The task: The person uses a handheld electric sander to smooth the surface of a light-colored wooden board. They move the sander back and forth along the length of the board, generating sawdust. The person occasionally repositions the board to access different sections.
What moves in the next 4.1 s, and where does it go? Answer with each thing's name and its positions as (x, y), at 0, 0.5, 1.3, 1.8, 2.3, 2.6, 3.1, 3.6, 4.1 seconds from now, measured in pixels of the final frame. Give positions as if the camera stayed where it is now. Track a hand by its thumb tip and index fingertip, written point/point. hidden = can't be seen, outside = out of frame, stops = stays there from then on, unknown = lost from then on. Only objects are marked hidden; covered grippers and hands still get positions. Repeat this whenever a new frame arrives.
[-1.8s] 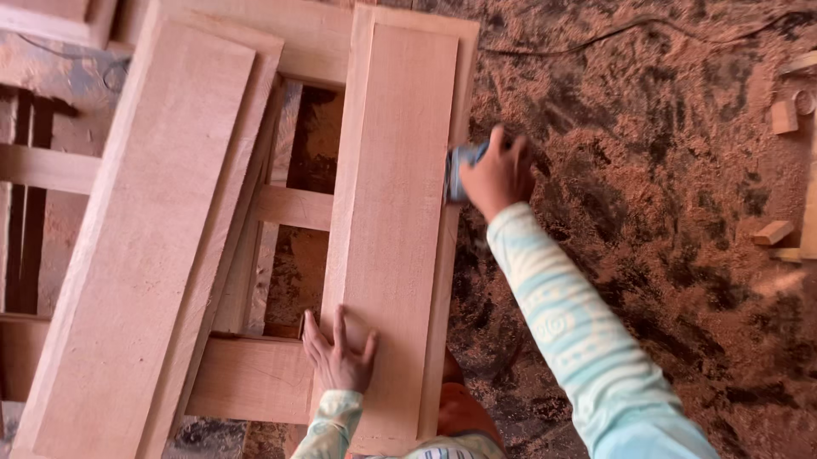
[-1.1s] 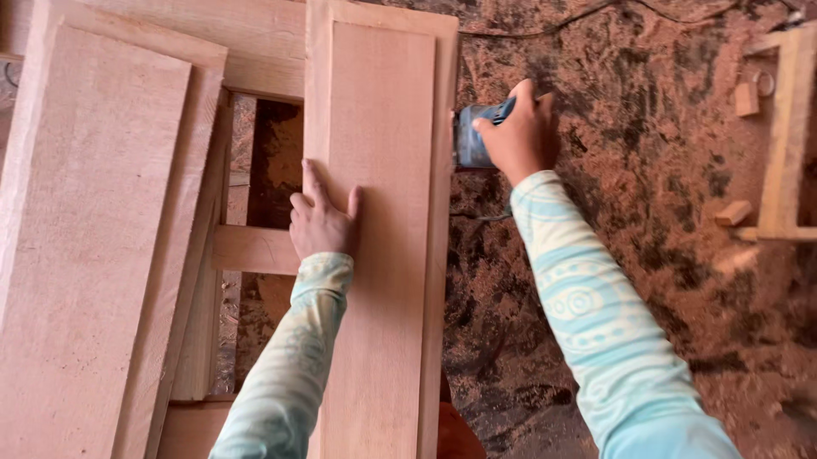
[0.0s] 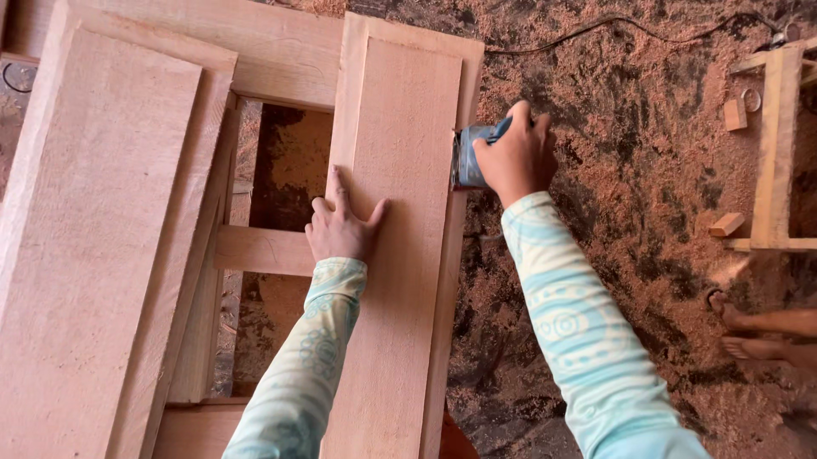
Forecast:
blue electric palm sander: (483, 157) (490, 64) (482, 74) (485, 92) (487, 97) (484, 47) (468, 190) (472, 67) (470, 175)
light wooden board with beveled edges: (397, 249) (395, 237) (392, 229) (391, 241) (391, 241) (393, 237) (384, 251) (391, 230) (379, 238)
right hand: (481, 145)/(508, 125) (487, 31)/outside (487, 55)/(515, 20) (486, 76)/(516, 56) (491, 81)/(519, 57) (486, 17)/outside (466, 179)/(490, 158) (473, 40)/outside (470, 171)/(499, 137)

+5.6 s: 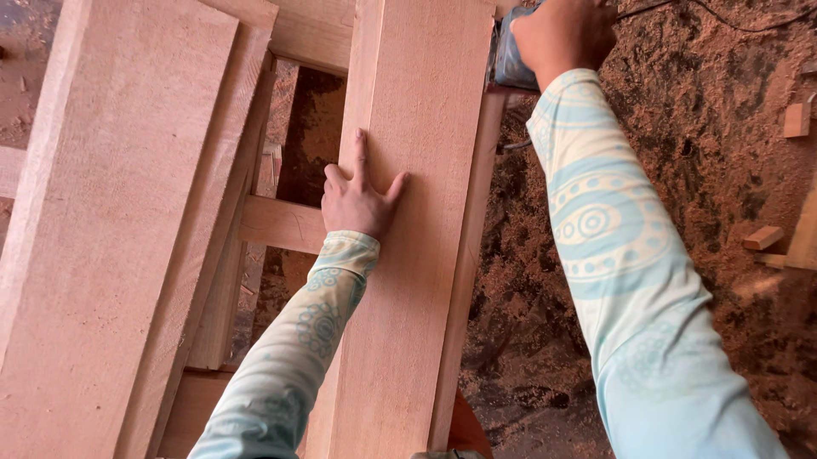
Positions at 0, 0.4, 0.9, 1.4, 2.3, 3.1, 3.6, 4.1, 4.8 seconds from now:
blue electric palm sander: (518, 48) (510, 171) (516, 137) (512, 190) (508, 159) (519, 142) outside (506, 94) (484, 320)
left hand: (407, 177)/(356, 126) (404, 179)/(352, 128) (403, 178)/(350, 128) (402, 181)/(351, 131) (397, 185)/(344, 137) (401, 186)/(350, 135) (403, 185)/(350, 136) (400, 184)/(347, 135) (394, 177)/(334, 131)
right hand: (527, 14)/outside (506, 162)/(548, 140) (519, 123)/(562, 102) (515, 182)/(554, 163) (508, 150)/(549, 125) (520, 127)/(563, 102) outside (512, 80)/(552, 48) (476, 319)/(514, 303)

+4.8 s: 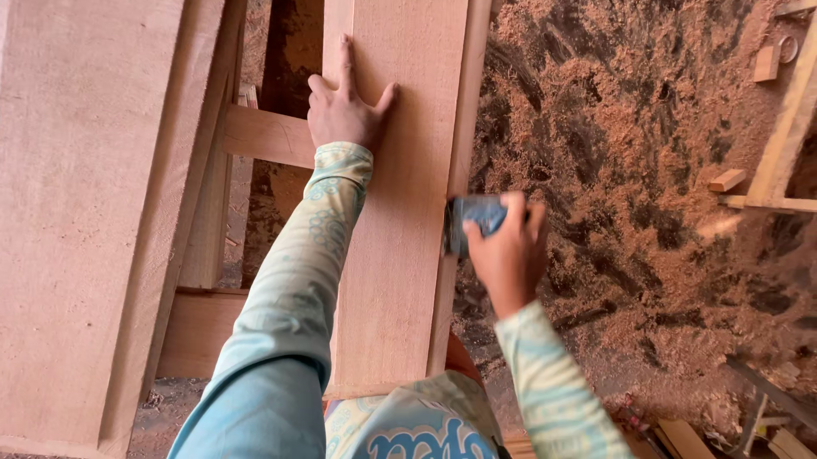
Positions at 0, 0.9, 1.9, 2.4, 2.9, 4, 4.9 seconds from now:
blue electric palm sander: (477, 224) (479, 148) (473, 183) (472, 204) (471, 216) (473, 177) (474, 163)
left hand: (394, 91)/(340, 37) (393, 88)/(338, 31) (387, 82)/(331, 27) (387, 82)/(331, 28) (387, 80)/(330, 24) (387, 79)/(330, 24) (383, 99)/(329, 36)
right hand: (470, 226)/(505, 206) (477, 144)/(510, 120) (465, 199)/(498, 160) (463, 226)/(494, 188) (463, 232)/(495, 193) (467, 193)/(500, 153) (467, 176)/(505, 136)

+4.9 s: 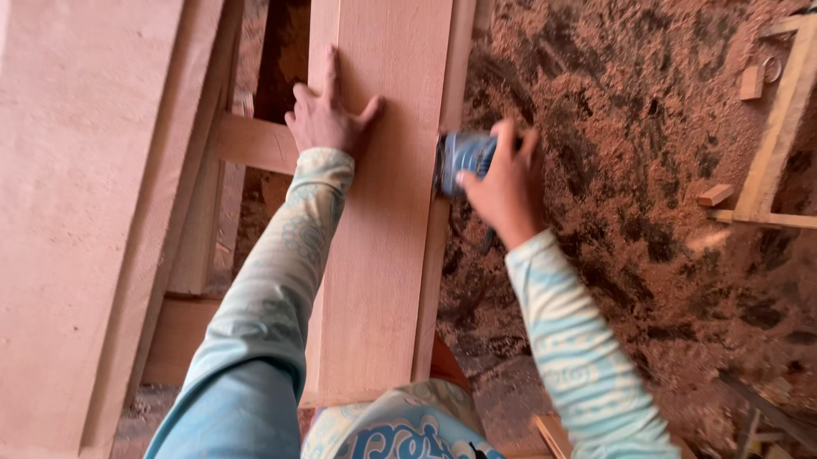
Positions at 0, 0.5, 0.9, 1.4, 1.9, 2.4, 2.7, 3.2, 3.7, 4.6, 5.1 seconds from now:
blue electric palm sander: (468, 163) (494, 208) (517, 77) (513, 67) (484, 231) (483, 225) (493, 179) (517, 56) (479, 217) (469, 275) (474, 235)
light wooden board with beveled edges: (384, 140) (412, 152) (412, 145) (410, 142) (405, 146) (404, 144) (404, 142) (406, 138) (398, 145) (396, 147) (404, 142)
left hand: (379, 103)/(325, 43) (413, 115)/(363, 53) (413, 119)/(367, 55) (408, 117)/(361, 57) (407, 116)/(356, 56) (407, 114)/(358, 52) (407, 113)/(360, 50) (407, 116)/(361, 53) (403, 108)/(352, 53) (404, 155)/(360, 106) (408, 151)/(369, 101)
right hand: (462, 175)/(497, 136) (486, 223)/(527, 190) (513, 79)/(559, 44) (508, 69)/(556, 23) (471, 249)/(507, 213) (472, 240)/(508, 206) (485, 193)/(524, 159) (514, 58)/(565, 11) (466, 232)/(503, 197) (453, 291)/(486, 260) (461, 251)/(496, 220)

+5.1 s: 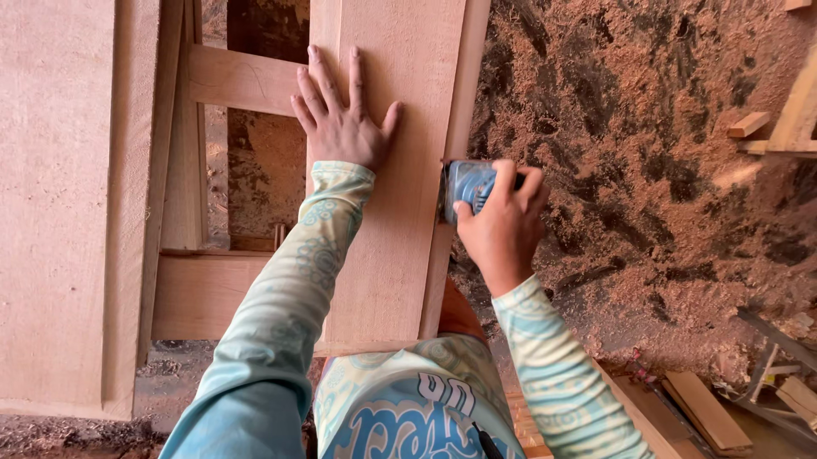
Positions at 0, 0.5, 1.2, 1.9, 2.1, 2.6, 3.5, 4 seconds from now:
blue electric palm sander: (474, 190) (480, 91) (469, 289) (476, 230) (488, 188) (470, 236) (470, 217) (480, 198)
left hand: (398, 102)/(351, 46) (398, 101)/(354, 41) (399, 105)/(350, 50) (407, 119)/(362, 64) (409, 119)/(361, 67) (397, 103)/(350, 51) stops
right hand: (460, 209)/(496, 172) (478, 98)/(516, 54) (451, 306)/(483, 277) (462, 245)/(494, 213) (476, 194)/(514, 159) (457, 249)/(491, 219) (460, 232)/(492, 199) (474, 208)/(511, 177)

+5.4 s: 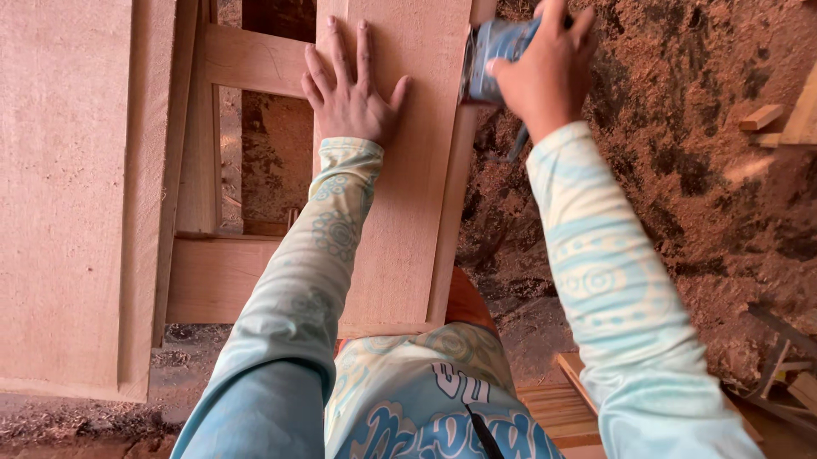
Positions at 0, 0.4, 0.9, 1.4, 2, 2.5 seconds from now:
blue electric palm sander: (500, 60) (484, 200) (469, 267) (471, 278) (493, 245) (446, 301)
light wooden board with beveled edges: (396, 66) (406, 85) (394, 92) (391, 111) (425, 108) (356, 100)
left hand: (406, 76)/(359, 20) (408, 68)/(362, 25) (394, 118)/(350, 73) (386, 108)/(339, 67) (410, 118)/(363, 77) (380, 163)/(341, 122)
right hand: (495, 60)/(545, 8) (475, 219)/(510, 186) (455, 283)/(488, 254) (461, 299)/(487, 261) (486, 265)/(514, 229) (443, 328)/(464, 287)

